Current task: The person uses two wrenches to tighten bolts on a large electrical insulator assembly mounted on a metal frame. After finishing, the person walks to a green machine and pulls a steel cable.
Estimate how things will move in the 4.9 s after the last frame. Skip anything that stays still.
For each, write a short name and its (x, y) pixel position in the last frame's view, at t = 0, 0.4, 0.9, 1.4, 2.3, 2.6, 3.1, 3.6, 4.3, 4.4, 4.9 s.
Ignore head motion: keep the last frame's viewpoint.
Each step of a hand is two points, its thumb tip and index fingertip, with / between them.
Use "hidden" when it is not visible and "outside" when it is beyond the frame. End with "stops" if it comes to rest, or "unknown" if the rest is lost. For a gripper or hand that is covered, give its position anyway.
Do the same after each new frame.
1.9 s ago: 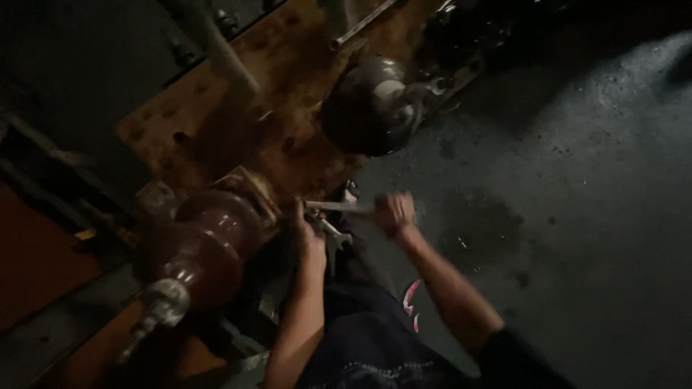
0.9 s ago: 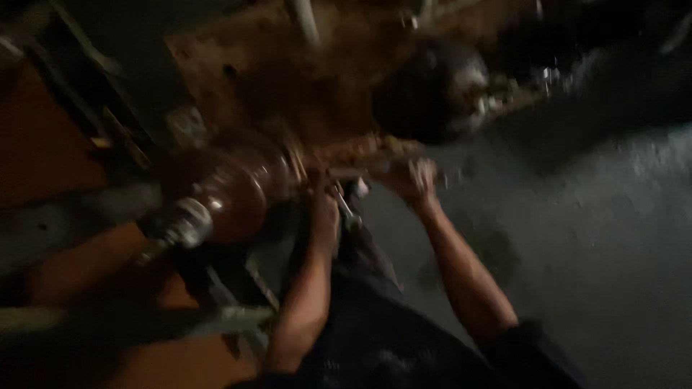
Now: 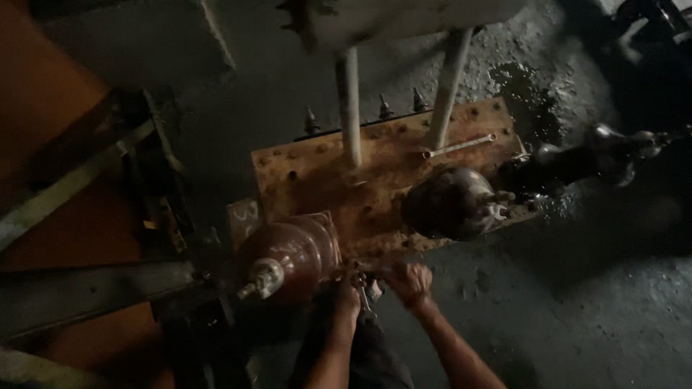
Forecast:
long double-ended ring wrench: (402, 274) (414, 267) (405, 251) (390, 254) (393, 247) (394, 245) (396, 246) (383, 258) (382, 257) (381, 258) (387, 254)
short open-ended wrench: (364, 300) (347, 297) (370, 279) (370, 279) (370, 272) (370, 271) (370, 272) (367, 283) stops
left hand: (352, 254)/(353, 254) (330, 259)/(333, 252) (345, 256)/(345, 243) (334, 254)/(339, 249) (335, 250)/(341, 245) (334, 248)/(341, 247) (334, 244)/(340, 242) (335, 258)/(335, 250) (335, 261)/(340, 254) (335, 254)/(343, 251) (333, 251)/(341, 248)
right hand: (383, 269)/(388, 264) (397, 263)/(392, 255) (392, 252)/(378, 240) (378, 260)/(369, 247) (370, 252)/(366, 239) (367, 249)/(366, 235) (375, 250)/(378, 238) (357, 263)/(358, 250) (361, 264)/(359, 251) (361, 264)/(360, 250) (369, 259)/(367, 244)

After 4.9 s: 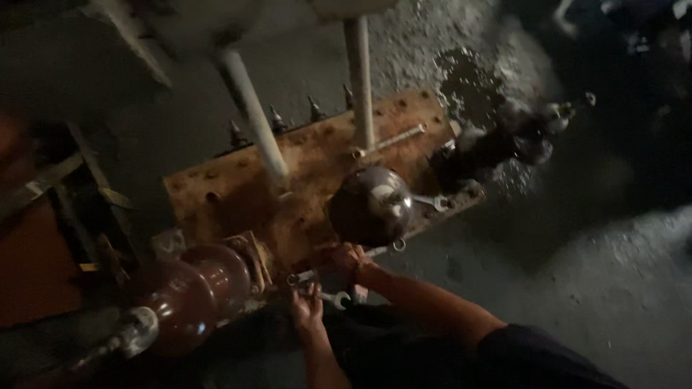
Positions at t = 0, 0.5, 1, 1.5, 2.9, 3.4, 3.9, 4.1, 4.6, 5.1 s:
right hand: (327, 272)/(324, 256) (329, 268)/(324, 251) (331, 263)/(325, 246) (334, 254)/(328, 240) (330, 261)/(324, 250) (332, 253)/(319, 239) (335, 260)/(327, 247) (325, 258)/(327, 246) (324, 258)/(327, 242) (328, 256)/(330, 242)

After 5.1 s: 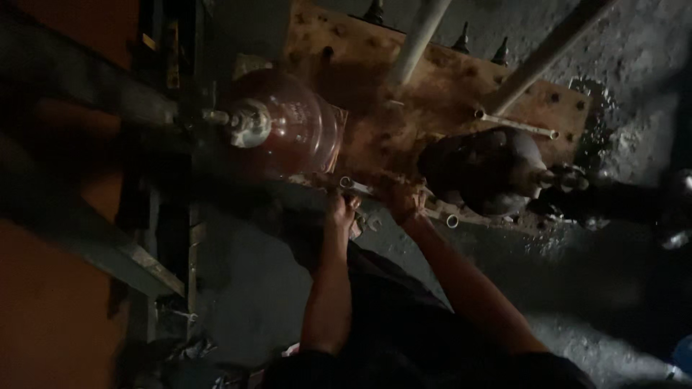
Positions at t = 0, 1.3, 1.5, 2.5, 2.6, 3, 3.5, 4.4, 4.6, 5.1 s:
long double-ended ring wrench: (398, 201) (402, 199) (402, 200) (423, 238) (435, 255) (438, 268) (432, 292) (414, 289) (415, 297) (400, 249)
short open-ended wrench: (361, 215) (369, 202) (368, 203) (344, 222) (341, 224) (351, 230) (364, 238) (378, 233) (365, 233) (366, 237)
left hand: (335, 170)/(348, 181) (339, 169)/(346, 169) (339, 184)/(346, 179) (353, 202)/(347, 205) (375, 195)/(370, 190) (375, 164)/(369, 159) (363, 205)/(365, 207) (371, 201)/(375, 199) (377, 196)/(383, 203) (374, 187)/(373, 197)
right hand: (376, 188)/(384, 178) (384, 181)/(385, 172) (384, 181)/(385, 173) (412, 229)/(403, 219) (427, 243)/(423, 246) (432, 249)/(429, 260) (420, 278)/(411, 266) (410, 268)/(404, 285) (413, 278)/(408, 296) (390, 230)/(390, 228)

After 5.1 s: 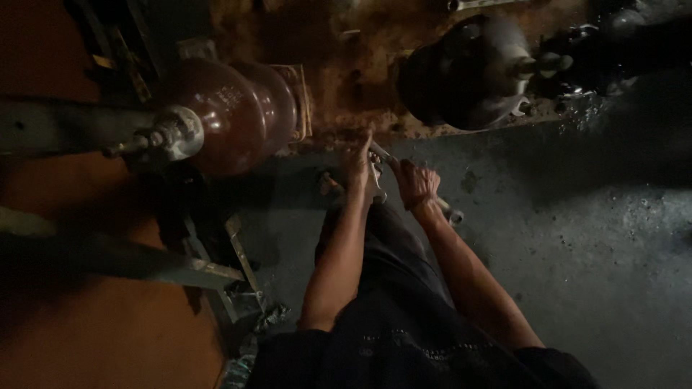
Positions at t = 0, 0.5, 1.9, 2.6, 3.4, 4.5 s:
long double-ended ring wrench: (411, 178) (427, 152) (381, 167) (391, 155) (423, 133) (411, 136)
short open-ended wrench: (374, 178) (368, 185) (359, 168) (364, 169) (369, 169) (376, 151)
left hand: (364, 125)/(369, 135) (357, 127)/(356, 147) (344, 120)/(351, 127) (350, 117)/(351, 109) (360, 138)/(361, 130) (343, 124)/(350, 122)
right hand: (395, 163)/(395, 160) (441, 162)/(462, 168) (416, 159)/(415, 142) (378, 163)/(373, 145) (401, 132)/(394, 118) (400, 142)/(383, 117)

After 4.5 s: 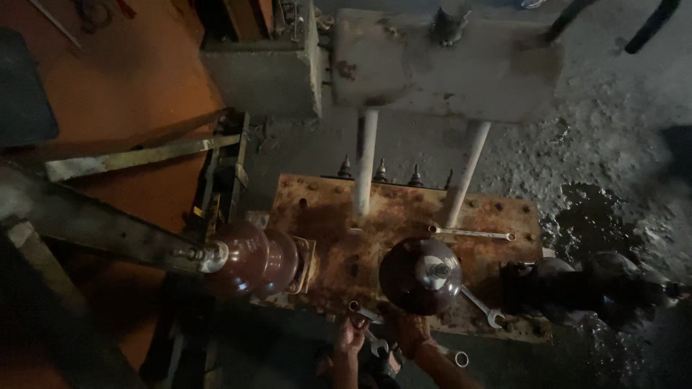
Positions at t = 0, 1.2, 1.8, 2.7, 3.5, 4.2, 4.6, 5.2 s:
right hand: (395, 334)/(383, 306) (380, 325)/(380, 307) (387, 322)/(385, 308) (393, 322)/(386, 309) (387, 317)/(379, 302) (395, 328)/(394, 317) (387, 319)/(381, 306) (391, 322)/(393, 315)

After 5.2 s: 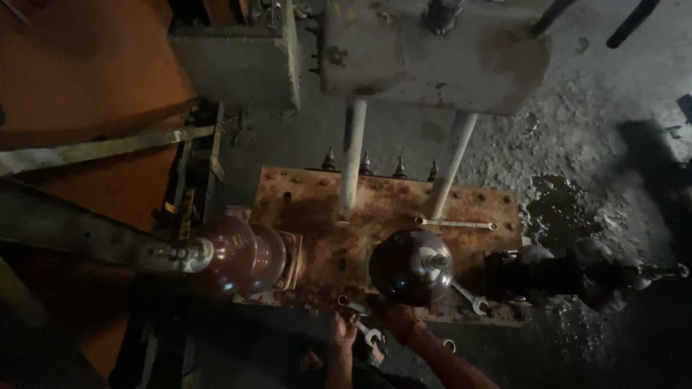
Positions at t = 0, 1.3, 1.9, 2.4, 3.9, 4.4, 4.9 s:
long double-ended ring wrench: (396, 322) (399, 322) (394, 314) (397, 318) (396, 318) (417, 338) (447, 379)
short open-ended wrench: (362, 327) (364, 327) hidden hidden hidden hidden (318, 304)
left hand: (330, 294)/(337, 287) (341, 296)/(347, 294) (339, 294)/(347, 289) (342, 291)/(345, 285) (339, 290)/(342, 286) (340, 308)/(335, 306) (336, 278)/(336, 263)
right hand: (377, 314)/(378, 307) (371, 302)/(369, 288) (379, 310)/(367, 292) (387, 311)/(376, 293) (387, 317)/(384, 300) (404, 334)/(398, 326) (433, 364)/(439, 378)

